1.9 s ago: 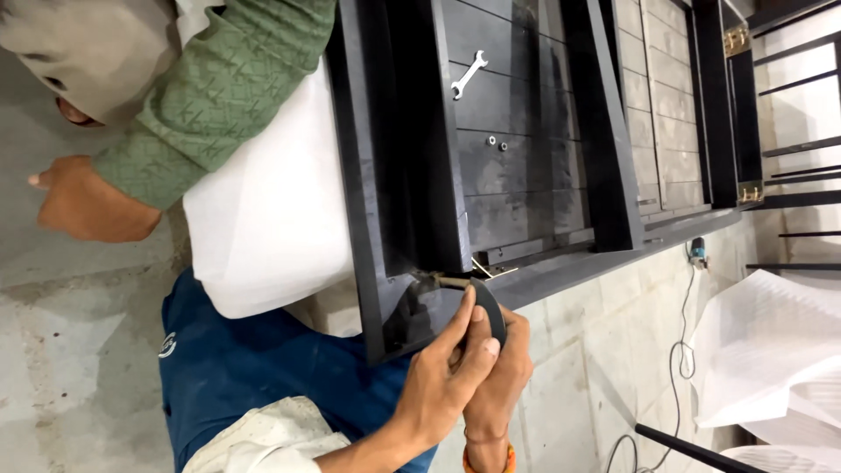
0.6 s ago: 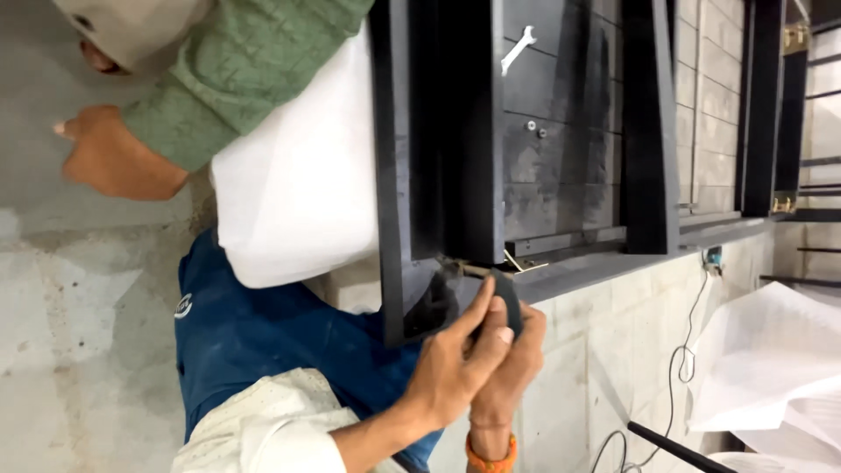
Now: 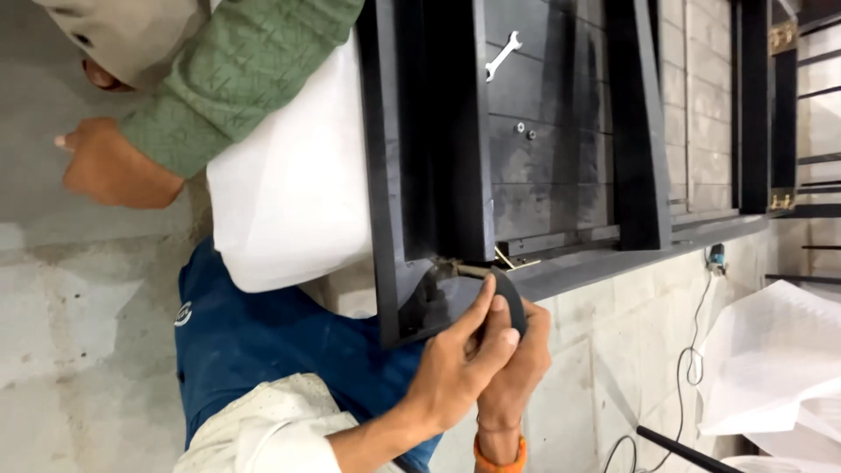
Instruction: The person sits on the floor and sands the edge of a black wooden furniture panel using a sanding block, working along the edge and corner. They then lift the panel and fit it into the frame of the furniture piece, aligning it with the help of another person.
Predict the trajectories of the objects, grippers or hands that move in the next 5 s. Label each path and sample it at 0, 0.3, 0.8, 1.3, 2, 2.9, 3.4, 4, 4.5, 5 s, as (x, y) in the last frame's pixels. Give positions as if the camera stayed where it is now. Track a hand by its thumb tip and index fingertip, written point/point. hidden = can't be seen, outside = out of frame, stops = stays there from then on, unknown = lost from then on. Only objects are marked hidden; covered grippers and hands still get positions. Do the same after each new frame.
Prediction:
dark folded sanding disc: (509, 301) (515, 307) (499, 297) (477, 288) (530, 368) (536, 374) (508, 384) (489, 371) (464, 349) (468, 343)
left hand: (498, 329)/(477, 278) (497, 322)/(471, 281) (505, 335)/(484, 281) (472, 317)/(452, 280) (390, 377)/(395, 372) (388, 358)/(368, 334) (454, 336)/(402, 293) (377, 353)/(373, 354) (454, 351)/(439, 318) (466, 341)/(446, 312)
right hand: (483, 303)/(491, 300) (483, 307)/(491, 301) (497, 299)/(505, 302) (464, 297)/(472, 301) (528, 358)/(533, 355) (550, 366)/(524, 360) (514, 384)/(490, 372) (476, 372)/(493, 358) (455, 351)/(475, 335) (449, 336)/(472, 320)

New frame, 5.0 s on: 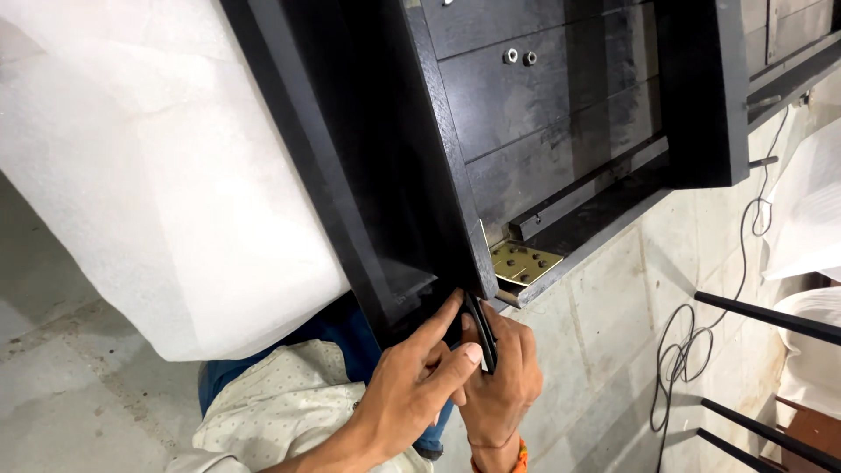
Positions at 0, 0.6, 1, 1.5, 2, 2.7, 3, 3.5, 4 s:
dark folded sanding disc: (482, 332) (481, 325) (478, 323) (497, 341) (494, 337) (493, 319) (487, 320) (481, 311) (486, 317)
left hand: (475, 350)/(454, 294) (475, 357)/(456, 294) (475, 353)/(457, 296) (470, 350)/(470, 309) (463, 339)/(467, 307) (478, 352)/(462, 290) (477, 349)/(466, 280) (465, 339)/(456, 283) (462, 353)/(463, 294)
right hand: (460, 324)/(484, 306) (470, 318)/(485, 299) (470, 325)/(486, 298) (484, 334)/(503, 315) (474, 346)/(499, 313) (470, 312)/(487, 303) (467, 308)/(477, 304) (467, 303)/(495, 290) (469, 312)/(490, 306)

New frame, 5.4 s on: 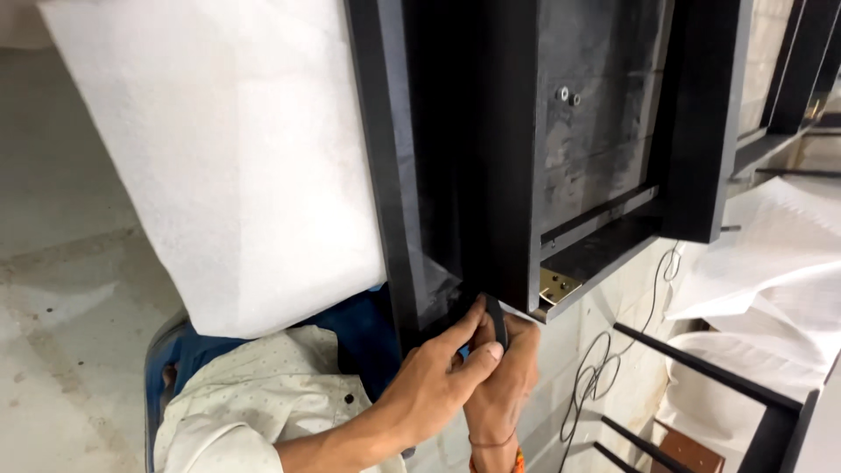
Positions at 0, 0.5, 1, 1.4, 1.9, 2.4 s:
right hand: (482, 318)/(496, 318) (466, 332)/(501, 321) (486, 321)/(506, 319) stops

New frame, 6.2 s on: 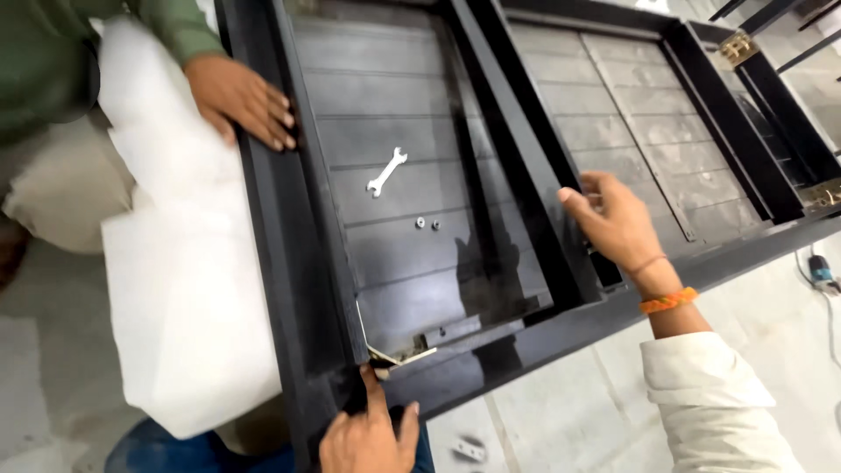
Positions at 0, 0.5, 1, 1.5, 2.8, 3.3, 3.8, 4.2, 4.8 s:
black wooden table leg: (528, 131) (528, 131) (605, 121) (411, 220) outside outside (148, 140) (132, 83) outside
right hand: (568, 191)/(590, 172) (512, 171)/(551, 138) (573, 125)/(586, 112) unknown

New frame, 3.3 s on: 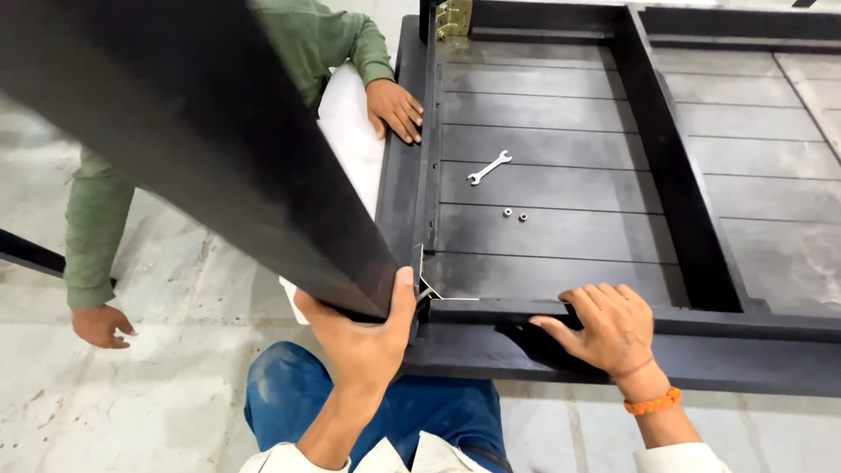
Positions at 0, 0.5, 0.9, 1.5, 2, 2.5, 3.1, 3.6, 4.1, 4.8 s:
black wooden table leg: (210, 138) (334, 129) (333, 102) (265, 142) (283, 175) (398, 167) (341, 151) (303, 140) (399, 125) (543, 171)
left hand: (404, 279)/(315, 262) (424, 270)/(341, 244) (439, 276)/(342, 254) (403, 354)/(375, 318) (407, 357)/(387, 333) (402, 349)/(369, 325) (396, 343)/(374, 321) (401, 347)/(381, 324) (404, 342)/(378, 312) (399, 340)/(379, 303)
right hand: (531, 316)/(566, 306) (520, 317)/(556, 308) (523, 318)/(556, 306) (513, 330)/(547, 314) (508, 329)/(547, 316) (509, 323)/(545, 314) (507, 320)/(551, 317) (509, 322)/(554, 318) (468, 329)/(491, 294) (421, 338)/(455, 295)

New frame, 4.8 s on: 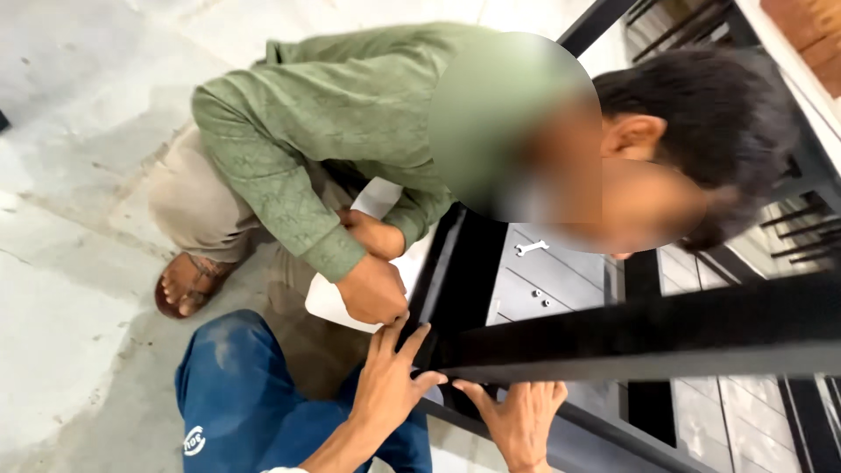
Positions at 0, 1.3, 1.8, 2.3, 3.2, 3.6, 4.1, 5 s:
black wooden table leg: (670, 335) (531, 409) (513, 415) (501, 405) (553, 416) (693, 328) (479, 213) (444, 201)
left hand: (439, 375)/(429, 326) (440, 391)/(445, 347) (436, 400)/(440, 358) (438, 388)/(439, 355) (438, 378)/(436, 347) (457, 365)/(454, 331) (452, 359)/(441, 334) (451, 362)/(436, 341)
right hand: (457, 382)/(510, 363) (505, 376)/(511, 376) (507, 381)/(514, 373) (505, 383)/(512, 372) (507, 371)/(514, 364) (464, 367)/(498, 343) (549, 390)/(587, 380) (546, 382)/(581, 383)

